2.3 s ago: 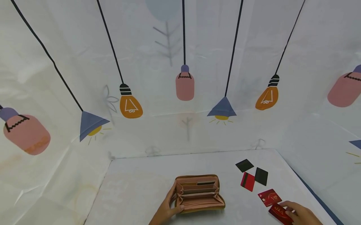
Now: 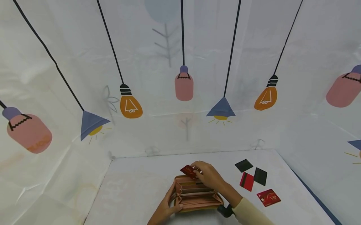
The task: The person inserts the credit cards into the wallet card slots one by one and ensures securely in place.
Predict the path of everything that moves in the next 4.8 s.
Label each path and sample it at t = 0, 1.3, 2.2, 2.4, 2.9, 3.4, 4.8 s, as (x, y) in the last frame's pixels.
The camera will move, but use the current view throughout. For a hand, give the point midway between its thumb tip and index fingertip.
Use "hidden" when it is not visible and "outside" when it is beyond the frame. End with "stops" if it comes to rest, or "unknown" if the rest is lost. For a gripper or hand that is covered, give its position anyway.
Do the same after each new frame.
red VIP card: (191, 173) (182, 176) (186, 178) (186, 179) (184, 179) (183, 180) hidden
right hand: (193, 172) (184, 176) (187, 178) (186, 178) (185, 181) (180, 186) (175, 192)

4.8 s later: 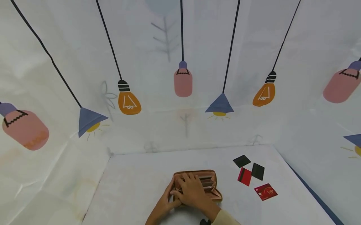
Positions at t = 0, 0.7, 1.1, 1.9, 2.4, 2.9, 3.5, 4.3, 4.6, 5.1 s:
red VIP card: (266, 192) (266, 192) (266, 192) (264, 192) (265, 192) (267, 194) (268, 193) (270, 195) (257, 194) (223, 185)
right hand: (174, 188) (192, 184) (228, 177) (265, 191) (267, 195) (270, 195) (270, 195) (271, 195) (261, 194) (226, 185)

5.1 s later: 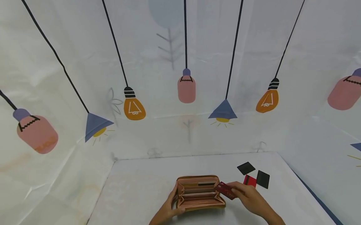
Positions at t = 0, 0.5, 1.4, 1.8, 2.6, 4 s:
red VIP card: (226, 191) (196, 190) (191, 195) (189, 200) (189, 203) hidden
right hand: (229, 191) (199, 190) (191, 201) (191, 206) (187, 209) (189, 210)

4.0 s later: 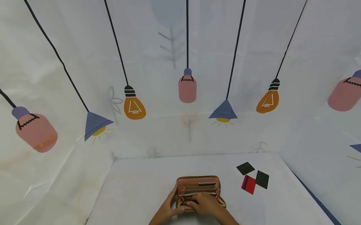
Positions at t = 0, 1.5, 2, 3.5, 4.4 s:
black card: (262, 179) (263, 178) (263, 177) (250, 176) (208, 189)
right hand: (189, 210) (263, 177) (266, 183) (258, 176) (213, 192)

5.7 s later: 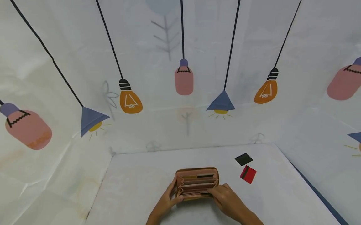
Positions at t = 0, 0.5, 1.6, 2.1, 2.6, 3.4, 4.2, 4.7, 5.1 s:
right hand: (211, 197) (210, 197) (214, 182) (216, 184) (216, 185) (249, 175) (253, 177) stops

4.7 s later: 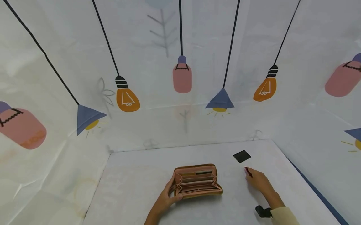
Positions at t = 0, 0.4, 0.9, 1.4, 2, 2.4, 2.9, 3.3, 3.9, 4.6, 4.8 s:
red and white card with magnetic stripe: (248, 172) (250, 171) (253, 172) (253, 172) (243, 177) (237, 175) (214, 175) (195, 180) (186, 183) (186, 186) (188, 187)
right hand: (251, 175) (253, 172) (256, 171) (259, 173) (248, 174) (241, 172) (216, 173) (195, 178) (186, 182) (187, 185) (189, 187)

